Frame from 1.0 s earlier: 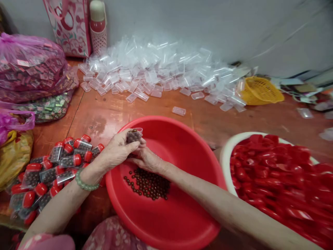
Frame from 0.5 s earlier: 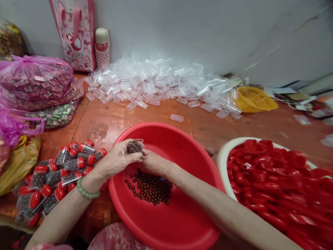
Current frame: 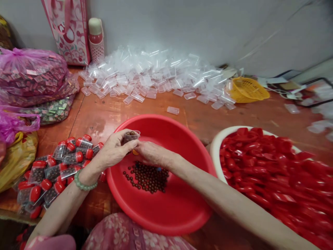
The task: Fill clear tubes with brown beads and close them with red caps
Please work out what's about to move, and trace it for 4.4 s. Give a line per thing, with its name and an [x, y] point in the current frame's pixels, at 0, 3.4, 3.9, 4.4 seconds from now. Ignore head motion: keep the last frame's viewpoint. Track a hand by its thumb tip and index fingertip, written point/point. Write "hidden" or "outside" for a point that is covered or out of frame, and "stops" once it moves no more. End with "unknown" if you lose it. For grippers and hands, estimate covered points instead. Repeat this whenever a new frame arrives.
clear plastic tube: [131, 138] [142, 147] stops
red flip cap: hidden hidden [174, 152] [159, 155]
left hand: [140, 144]/[139, 138] [160, 158]/[156, 154] [159, 156]/[158, 149] [161, 159]/[151, 154]

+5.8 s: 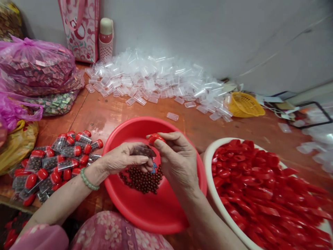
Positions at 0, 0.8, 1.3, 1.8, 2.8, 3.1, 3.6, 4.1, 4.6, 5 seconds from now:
clear plastic tube: [143, 151] [139, 150] [143, 153] [144, 155] [153, 154] [152, 158] [152, 164] [116, 153] [88, 172] [71, 183]
red flip cap: [156, 140] [144, 143] [146, 144] [148, 148] [154, 144] [152, 140] [152, 148] [120, 142] [89, 161] [71, 173]
clear plastic tube: hidden hidden hidden hidden hidden hidden [122, 152] [124, 152] [124, 152] [136, 153]
left hand: [154, 161]/[154, 158] [153, 159]/[146, 162] [150, 159]/[146, 162] [149, 163]/[144, 166] [162, 163]/[156, 165] [162, 141]/[160, 162] [146, 141]/[154, 154] [116, 130]/[125, 145] [68, 169]/[68, 165] [127, 163]/[123, 146]
right hand: [154, 142]/[159, 139] [143, 149]/[146, 141] [146, 148]/[148, 144] [151, 153]/[148, 149] [146, 160]/[147, 137] [145, 159]/[147, 135] [142, 165]/[146, 143] [132, 163]/[127, 138] [123, 153]/[119, 152] [135, 154]/[132, 153]

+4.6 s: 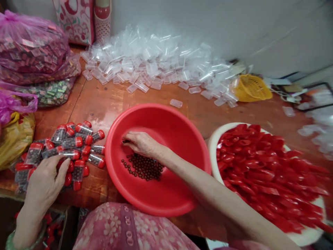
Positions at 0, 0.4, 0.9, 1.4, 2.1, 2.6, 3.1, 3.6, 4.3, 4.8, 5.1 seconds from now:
clear plastic tube: [91, 165] [75, 176] stops
red flip cap: [91, 153] [73, 166] stops
clear plastic tube: [126, 142] [140, 141] [159, 152] [163, 154] [158, 148] [161, 152] [159, 160] [150, 158] [148, 155] [148, 156] [145, 155]
red flip cap: hidden hidden hidden hidden hidden hidden hidden hidden [259, 174] [196, 164] [167, 153]
left hand: [69, 162]/[69, 157] [132, 152]/[126, 135] [166, 161]/[172, 151] [174, 164]/[180, 159] [175, 157]/[167, 150] [179, 164]/[176, 155] [175, 173]/[171, 166] [167, 168]/[166, 161] [158, 161]/[164, 158] [156, 160]/[161, 158] [150, 158]/[156, 156]
right hand: [125, 142]/[121, 142] [139, 142]/[135, 142] [167, 159]/[159, 152] [174, 161]/[177, 158] [238, 165]/[229, 160] [233, 164]/[226, 161] [222, 169]/[213, 168] [226, 168]/[220, 173] [266, 169]/[269, 166] [193, 160]/[186, 147] [173, 159]/[163, 151]

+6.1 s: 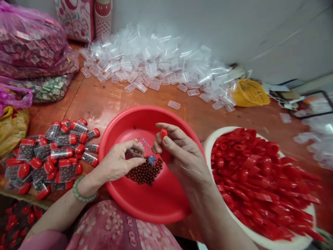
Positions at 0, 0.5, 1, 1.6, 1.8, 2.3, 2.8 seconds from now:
red flip cap: [164, 135] [155, 144] [146, 152] [138, 142] [141, 139] [139, 139] [137, 138]
left hand: [145, 160]/[144, 156] [150, 156]/[141, 150] [146, 156]/[140, 149] [152, 160]/[147, 155] [137, 135]/[144, 154] [131, 128]/[141, 152] [128, 127]/[141, 151]
right hand: [161, 136]/[158, 126] [160, 138]/[157, 133] [148, 158]/[139, 145] [142, 142]/[141, 139] [142, 140]/[143, 138] [139, 137]/[143, 139] [137, 139]/[140, 138]

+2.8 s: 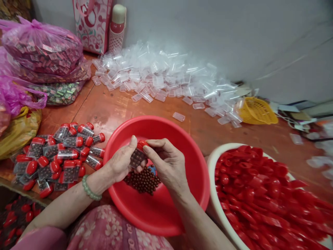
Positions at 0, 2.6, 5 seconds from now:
left hand: [135, 135]/[145, 158] [89, 142]/[88, 136] [129, 189]/[132, 197]
right hand: [144, 147]/[146, 146] [139, 98]/[143, 97] [152, 212]/[141, 208]

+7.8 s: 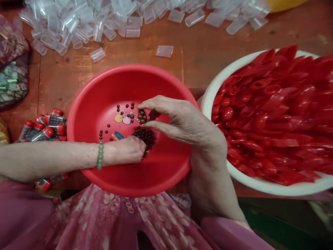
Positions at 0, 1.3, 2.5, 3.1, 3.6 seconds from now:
clear plastic tube: hidden [101, 113] [84, 119] [79, 121] [65, 121]
left hand: [134, 146]/[133, 151] [104, 124]/[118, 106] [92, 123]/[98, 113] [91, 127]/[93, 111] [83, 129]/[88, 110]
right hand: [144, 124]/[135, 112] [122, 126]/[114, 124] [218, 111]/[218, 115] [208, 121]/[206, 128] [221, 119]/[214, 127]

